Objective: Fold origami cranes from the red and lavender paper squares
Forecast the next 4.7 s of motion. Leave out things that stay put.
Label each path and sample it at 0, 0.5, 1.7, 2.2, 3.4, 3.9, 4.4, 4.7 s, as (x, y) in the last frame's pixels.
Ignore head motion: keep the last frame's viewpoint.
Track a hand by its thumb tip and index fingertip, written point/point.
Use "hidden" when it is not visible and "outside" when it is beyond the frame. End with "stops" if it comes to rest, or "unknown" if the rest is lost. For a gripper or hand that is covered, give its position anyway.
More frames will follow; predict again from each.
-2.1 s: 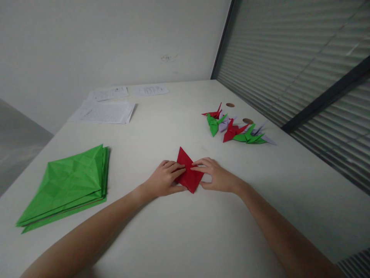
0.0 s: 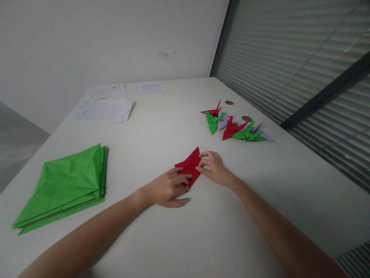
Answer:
left hand: (186, 201)/(187, 194) (185, 200)/(191, 195) (189, 192)/(188, 195) (186, 192)/(189, 196) (185, 192)/(194, 195) (183, 191)/(199, 189) (186, 191)/(195, 191) (185, 192)/(196, 188)

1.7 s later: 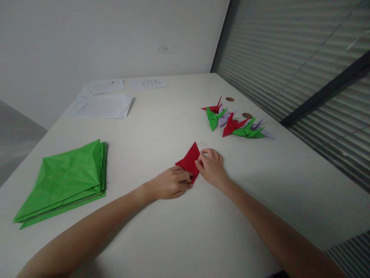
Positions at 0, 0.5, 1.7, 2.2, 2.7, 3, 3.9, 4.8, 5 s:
left hand: (189, 188)/(189, 190) (186, 187)/(190, 192) (186, 187)/(194, 191) (184, 187)/(199, 184) (187, 186)/(196, 187) (186, 187)/(197, 184) (184, 191)/(197, 183) (188, 191)/(196, 184) (191, 189)/(194, 179)
right hand: (197, 161)/(199, 164) (196, 161)/(199, 164) (196, 160)/(199, 162) (196, 160)/(199, 162) (196, 161)/(199, 162) (196, 161)/(199, 162) (196, 160)/(201, 158) (204, 152)/(206, 144) (198, 162)/(191, 156)

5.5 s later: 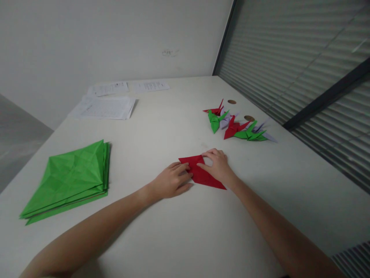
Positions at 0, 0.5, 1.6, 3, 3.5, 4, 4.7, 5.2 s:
partly folded red origami paper: (198, 171) (198, 173) (197, 176) (195, 179) stops
left hand: (191, 186)/(194, 177) (191, 186)/(191, 176) (190, 185)/(191, 169) stops
right hand: (199, 162)/(201, 156) (200, 162)/(197, 158) (198, 165)/(187, 161) (195, 172)/(185, 166) stops

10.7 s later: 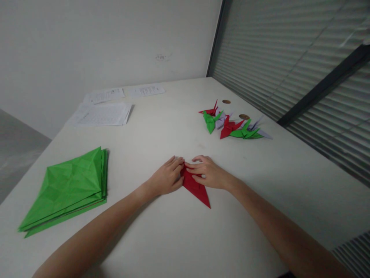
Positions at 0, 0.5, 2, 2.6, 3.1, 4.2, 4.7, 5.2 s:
left hand: (183, 177)/(187, 169) (183, 177)/(188, 169) (185, 183)/(195, 180) (189, 184)/(193, 179) (188, 182)/(191, 182) (183, 175)/(193, 171) (186, 182)/(194, 168) (185, 182)/(184, 183)
right hand: (194, 176)/(184, 171) (194, 176)/(184, 170) (199, 182)/(198, 184) (196, 189)/(193, 183) (194, 176)/(194, 178) (193, 171)/(198, 174) (194, 180)/(195, 178) (195, 181)/(195, 180)

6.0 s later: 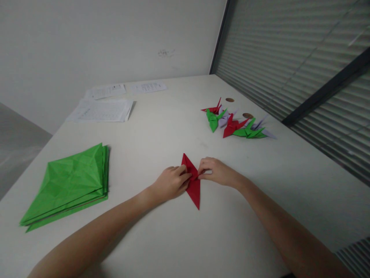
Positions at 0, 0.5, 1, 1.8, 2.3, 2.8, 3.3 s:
left hand: (188, 181)/(192, 177) (190, 178)/(190, 177) (184, 175)/(185, 178) (185, 172)/(186, 166) (183, 171)/(184, 172) (177, 174)/(178, 175) (182, 176)/(178, 178)
right hand: (197, 176)/(198, 178) (197, 174)/(198, 175) (195, 174)/(196, 175) (195, 174)/(197, 175) (191, 172)/(197, 176) stops

